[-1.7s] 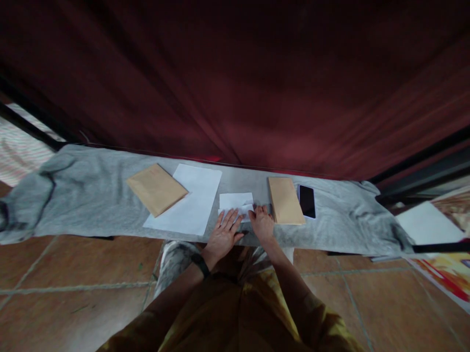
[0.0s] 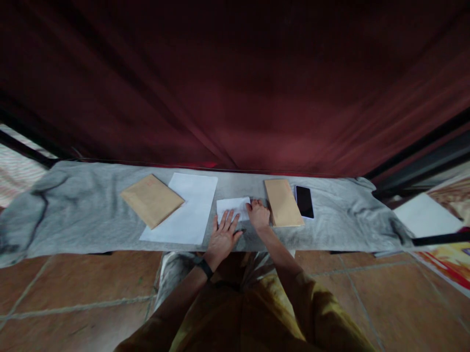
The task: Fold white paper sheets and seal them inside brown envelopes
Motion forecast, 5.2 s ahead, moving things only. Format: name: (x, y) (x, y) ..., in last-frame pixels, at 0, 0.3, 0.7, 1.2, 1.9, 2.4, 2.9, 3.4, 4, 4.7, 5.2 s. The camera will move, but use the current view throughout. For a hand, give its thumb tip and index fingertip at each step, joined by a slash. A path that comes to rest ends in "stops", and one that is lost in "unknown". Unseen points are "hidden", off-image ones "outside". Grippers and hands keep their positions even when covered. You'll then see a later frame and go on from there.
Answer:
left hand: (240, 232)/(239, 216) (240, 232)/(238, 216) (241, 232)/(237, 216) (232, 228)/(231, 213) (234, 214)/(227, 202) (231, 214)/(222, 203) (229, 215)/(222, 203) (228, 219)/(220, 206) (233, 238)/(225, 222) (230, 237)/(225, 222) (238, 223)/(238, 211)
right hand: (248, 204)/(253, 205) (248, 203)/(253, 204) (248, 203)/(251, 201) (234, 220)/(232, 209) (239, 220)/(236, 207) (250, 218)/(252, 206) (234, 212)/(234, 201) (243, 211)/(248, 199) (248, 210)/(251, 200) (248, 225)/(251, 212) (251, 216)/(245, 211)

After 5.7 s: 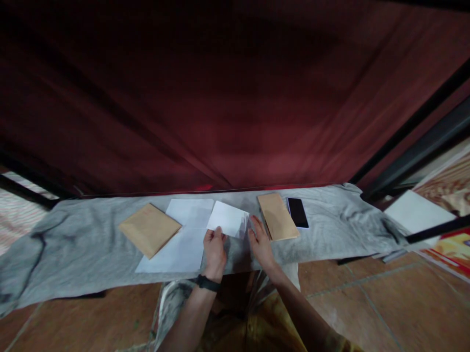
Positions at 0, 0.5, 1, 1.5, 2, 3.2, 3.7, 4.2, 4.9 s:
folded white paper sheet: (228, 220) (228, 237) stops
left hand: (220, 228)/(220, 230) (223, 251)/(221, 253) (231, 251)/(228, 237) (228, 255)/(228, 238) (226, 248)/(221, 232) (229, 251)/(230, 235) (234, 252)/(231, 236) (234, 261)/(236, 242) (248, 264)/(244, 244)
right hand: (252, 230)/(250, 218) (231, 251)/(229, 239) (236, 242)/(233, 232) (228, 240)/(228, 229) (242, 238)/(243, 225) (232, 245)/(228, 233) (239, 238)/(238, 225) (245, 241)/(241, 227) (248, 237)/(241, 227)

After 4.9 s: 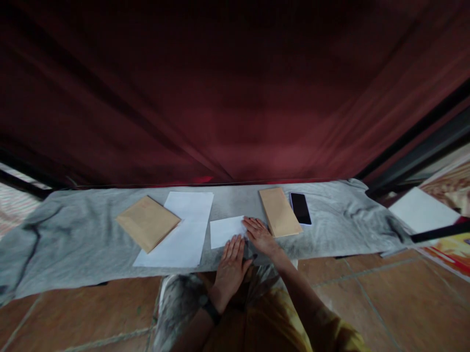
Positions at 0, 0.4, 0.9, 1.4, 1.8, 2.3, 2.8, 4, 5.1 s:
left hand: (248, 260)/(244, 240) (247, 262)/(245, 244) (248, 261)/(246, 241) (243, 258)/(240, 241) (228, 258)/(217, 241) (243, 250)/(236, 232) (234, 252)/(232, 235) (228, 242)/(224, 228) (238, 256)/(238, 240)
right hand: (248, 232)/(242, 222) (244, 246)/(238, 234) (241, 228)/(239, 217) (243, 244)/(239, 231) unknown

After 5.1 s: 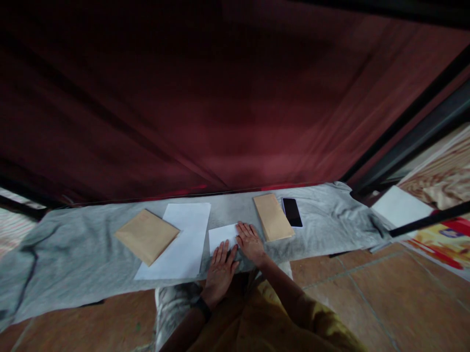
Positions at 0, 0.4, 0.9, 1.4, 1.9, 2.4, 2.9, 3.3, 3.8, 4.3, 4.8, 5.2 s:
left hand: (236, 262)/(236, 246) (227, 243)/(221, 231) (232, 257)/(232, 241) (227, 269)/(219, 251) (234, 265)/(228, 249) (231, 267)/(230, 251) (235, 261)/(230, 247) (231, 243)/(224, 230) (234, 262)/(231, 246) stops
right hand: (238, 238)/(236, 227) (238, 238)/(236, 227) (238, 238)/(236, 226) (238, 238)/(236, 226) (238, 238)/(237, 226) (231, 259)/(228, 246) (243, 249)/(240, 237) (243, 249)/(240, 237) (243, 249)/(240, 237) (243, 262)/(238, 249) (245, 248)/(244, 238) (245, 243)/(241, 244)

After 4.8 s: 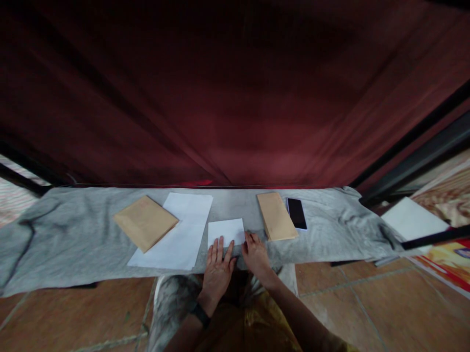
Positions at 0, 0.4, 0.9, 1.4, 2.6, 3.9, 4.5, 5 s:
folded white paper sheet: (226, 234) (225, 233) (234, 224) (233, 238) stops
left hand: (231, 259)/(233, 242) (232, 259)/(231, 242) (231, 236)/(233, 229) (220, 246)/(218, 246) (237, 248)/(233, 234) (228, 260)/(217, 243) (237, 252)/(230, 235) (231, 247)/(224, 232)
right hand: (245, 245)/(244, 234) (245, 239)/(241, 240) (247, 237)/(242, 231) (248, 244)/(247, 246) (234, 257)/(232, 242) (239, 242)/(240, 228) stops

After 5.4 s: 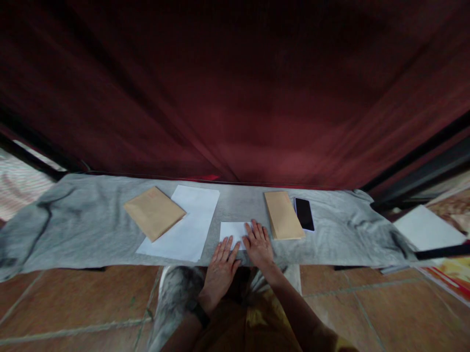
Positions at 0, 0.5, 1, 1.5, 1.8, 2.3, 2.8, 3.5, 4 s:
left hand: (237, 260)/(240, 244) (240, 266)/(237, 243) (228, 277)/(226, 248) (237, 279)/(236, 249) (236, 278)/(237, 249) (230, 273)/(231, 248) (232, 274)/(228, 250) (234, 272)/(232, 248) (233, 269)/(233, 248)
right hand: (246, 238)/(247, 225) (242, 260)/(242, 243) (252, 262)/(251, 244) (251, 262)/(251, 244) (239, 264)/(236, 247) (249, 263)/(246, 247) (224, 249)/(220, 239) (232, 233)/(232, 221) (251, 239)/(251, 226)

